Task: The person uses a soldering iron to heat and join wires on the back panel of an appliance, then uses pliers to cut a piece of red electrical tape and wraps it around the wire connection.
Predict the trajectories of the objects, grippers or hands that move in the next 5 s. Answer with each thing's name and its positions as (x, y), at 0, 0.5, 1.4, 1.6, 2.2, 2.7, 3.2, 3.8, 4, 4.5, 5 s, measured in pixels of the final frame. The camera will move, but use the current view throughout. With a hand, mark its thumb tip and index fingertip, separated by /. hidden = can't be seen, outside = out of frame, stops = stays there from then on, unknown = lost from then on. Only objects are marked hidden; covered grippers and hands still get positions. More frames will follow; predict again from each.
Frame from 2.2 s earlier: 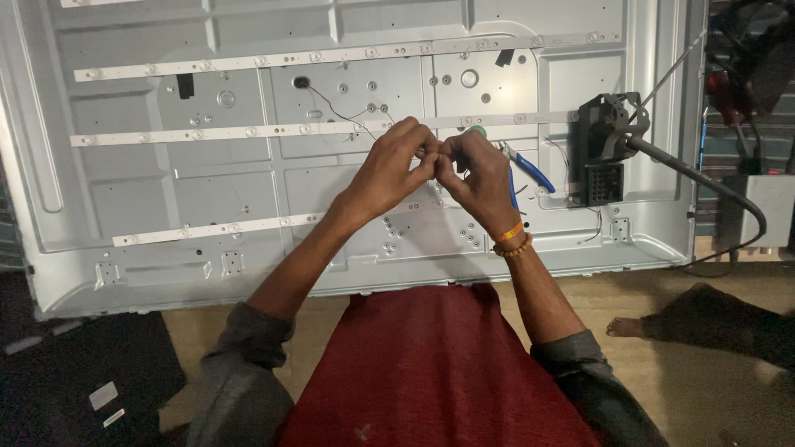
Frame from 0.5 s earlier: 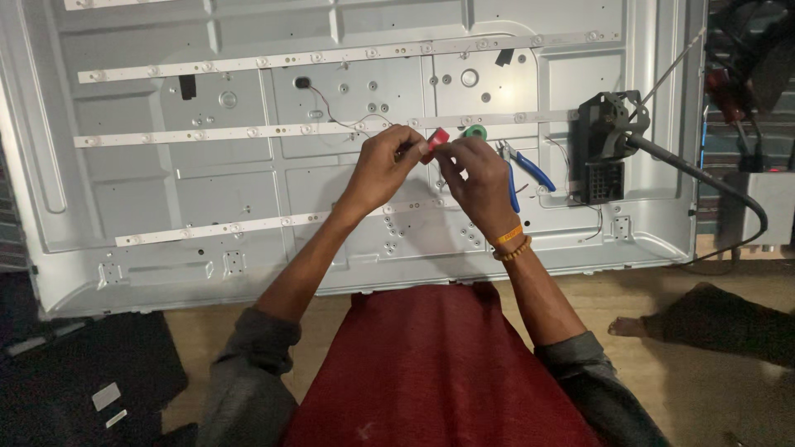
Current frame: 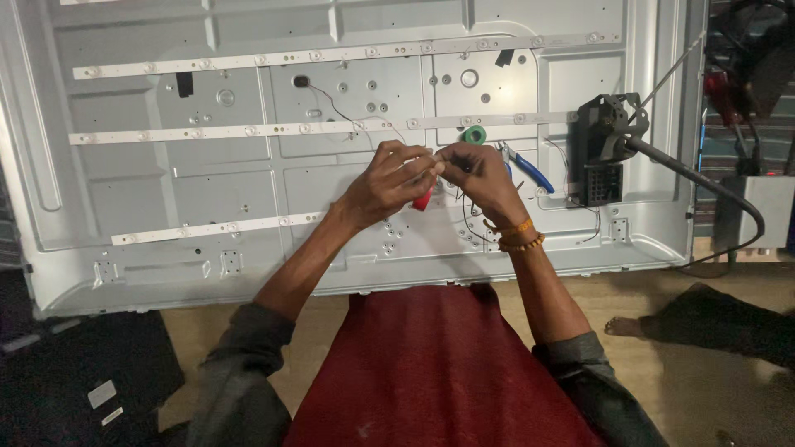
red electrical tape roll: (422, 199) (411, 140) (424, 177) (413, 135) (422, 145) (420, 172) (418, 141) (418, 155) (413, 127) (429, 159) (426, 183)
thin red and black wires: (437, 158) (424, 165) (431, 153) (422, 162) (436, 145) (431, 156) (423, 152) (435, 153) (422, 151) (430, 149) (436, 152)
left hand: (426, 181)/(436, 172) (407, 142)/(411, 154) (418, 168)/(423, 156) (411, 135)/(409, 146) (410, 145)/(421, 124) (414, 162)/(418, 146) (414, 139)/(403, 165) (412, 149)/(414, 136) (409, 133)/(407, 152) (425, 157)/(430, 141) (422, 157)/(425, 160)
right hand: (434, 167)/(434, 163) (426, 170)/(429, 149) (437, 156)/(438, 153) (431, 160)/(433, 153) (441, 145)/(442, 139) (434, 163)/(434, 157) (433, 153)/(430, 136) (435, 156)/(434, 151) (433, 155)/(433, 149) (435, 159)/(437, 152) (460, 131)/(451, 128)

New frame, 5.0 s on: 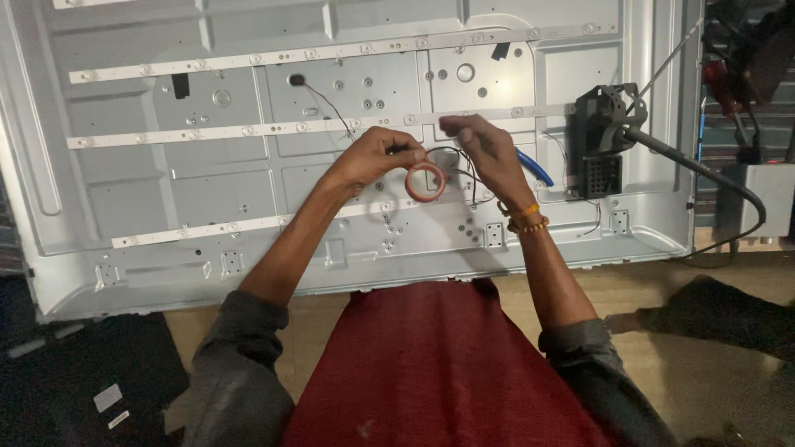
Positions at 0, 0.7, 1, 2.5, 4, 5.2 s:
red electrical tape roll: (425, 181) (422, 172) (413, 150) (416, 171) (411, 165) (462, 174)
blue-handled cutting pliers: (532, 166) (532, 166) (507, 160) (451, 176) (511, 149) (509, 147)
thin red and black wires: (435, 150) (428, 134) (420, 126) (427, 148) (424, 139) (414, 121)
left hand: (421, 156)/(423, 159) (418, 149)/(411, 150) (393, 134)/(392, 140) (410, 162)/(410, 157) (400, 150)/(401, 150) (402, 141)/(392, 134)
right hand: (458, 129)/(449, 126) (434, 174)/(424, 170) (486, 174)/(510, 148) (454, 194)/(445, 156) (504, 154)/(523, 133) (447, 185)/(469, 155)

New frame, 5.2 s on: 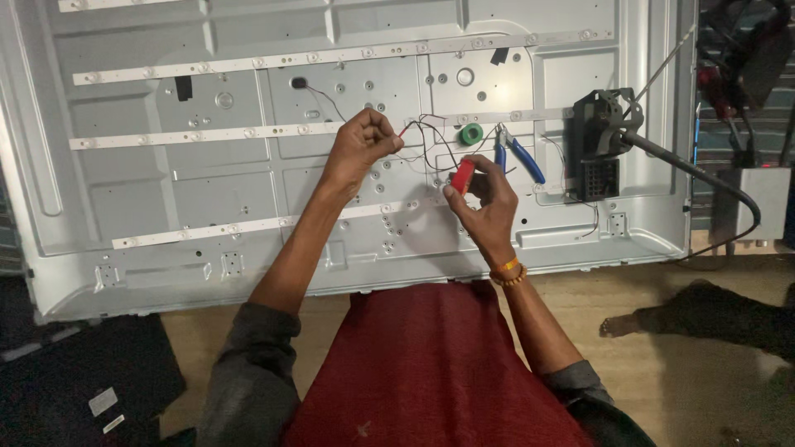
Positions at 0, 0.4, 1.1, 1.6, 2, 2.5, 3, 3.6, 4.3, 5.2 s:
red electrical tape roll: (462, 178) (468, 179) (450, 189) (472, 214) (432, 196) (460, 203) (464, 205) (458, 190) (428, 195) (428, 192)
thin red and black wires: (414, 124) (418, 133) (423, 146) (426, 159) (411, 170) (435, 182) (438, 180) (429, 170) (417, 176) (417, 167)
left hand: (402, 145)/(391, 137) (409, 163)/(398, 154) (420, 172)/(410, 156) (410, 149)/(414, 164) (411, 166)/(412, 180) (430, 190)/(436, 173) (429, 183)/(427, 177) (413, 179)/(418, 172) (418, 193)/(414, 192) (412, 186)/(405, 186)
right hand: (447, 188)/(468, 158) (452, 190)/(469, 159) (443, 206)/(444, 176) (459, 234)/(461, 197) (434, 221)/(419, 185) (452, 228)/(443, 190) (458, 230)/(447, 189) (447, 207)/(452, 165) (428, 209)/(427, 201) (428, 209)/(426, 203)

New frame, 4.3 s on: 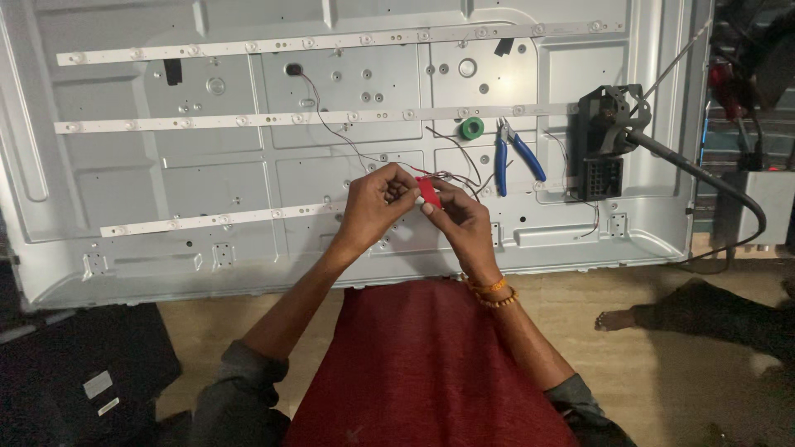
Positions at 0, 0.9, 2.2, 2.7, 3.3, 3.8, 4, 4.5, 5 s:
thin red and black wires: (416, 173) (417, 164) (429, 174) (436, 171) (433, 171) (436, 174) (437, 171) (439, 170) (439, 163)
left hand: (417, 191)/(413, 189) (411, 183)/(404, 182) (423, 190)/(424, 176) (431, 197)/(427, 167) (431, 188)/(432, 177) (429, 183)/(433, 175) (432, 185)/(436, 177) (432, 186)/(434, 179) (430, 182)/(427, 179)
right hand: (427, 207)/(426, 199) (427, 207)/(425, 201) (434, 189)/(432, 173) (444, 186)/(444, 176) (439, 179)/(442, 171) (443, 183)/(443, 172) (446, 189)/(446, 180) (452, 189)/(449, 182) (447, 182)/(445, 178)

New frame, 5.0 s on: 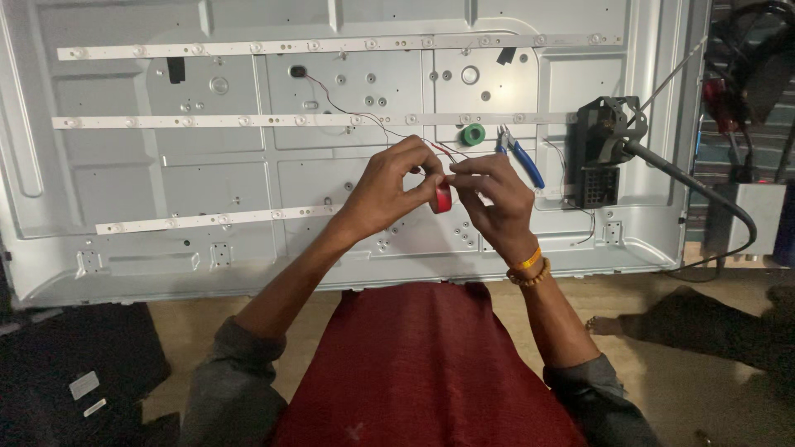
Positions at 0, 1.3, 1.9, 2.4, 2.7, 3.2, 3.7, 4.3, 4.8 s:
red electrical tape roll: (441, 197) hidden (444, 187) (446, 187) (441, 174) (430, 148) (455, 161) (434, 135) (441, 170)
thin red and black wires: (448, 161) (452, 160) (452, 155) (453, 155) (451, 159) (451, 154) (464, 158) (453, 158) (456, 154)
left hand: (438, 180)/(436, 176) (437, 180)/(447, 164) (443, 181)/(444, 168) (438, 175)/(445, 159) (432, 156)/(437, 151) (430, 146)/(414, 183) (429, 184)/(459, 172) (423, 141)/(430, 165) (423, 174)/(453, 162)
right hand: (455, 180)/(454, 176) (458, 179)/(458, 167) (456, 175)/(460, 167) (461, 168)/(462, 163) (453, 171)/(453, 164) (452, 170)/(455, 161) (467, 166)/(471, 162) (445, 164)/(461, 141) (459, 160)/(461, 155)

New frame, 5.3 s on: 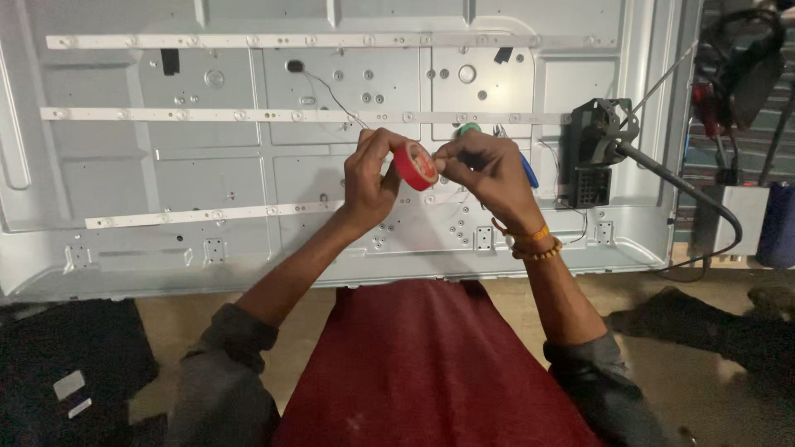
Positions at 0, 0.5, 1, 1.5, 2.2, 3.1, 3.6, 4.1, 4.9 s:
red electrical tape roll: (416, 165) (430, 152) (420, 171) (442, 129) (434, 173) (437, 175) (446, 165) (422, 128) (423, 164)
thin red and black wires: (437, 160) (447, 148) (438, 157) (449, 147) (436, 146) (428, 133) (422, 149) (423, 155) (432, 154)
left hand: (408, 159)/(410, 148) (416, 146)/(405, 139) (412, 162)/(414, 149) (434, 164)/(432, 141) (424, 152)/(423, 156) (421, 157)/(419, 157) (418, 167)/(424, 159) (406, 151)/(413, 159) (415, 155)/(414, 150)
right hand: (439, 169)/(439, 163) (449, 153)/(448, 144) (436, 168)/(438, 158) (449, 152)/(453, 147) (435, 202)/(447, 172) (440, 203)/(443, 186) (458, 179)/(452, 155) (429, 176)/(431, 156) (423, 177)/(429, 168)

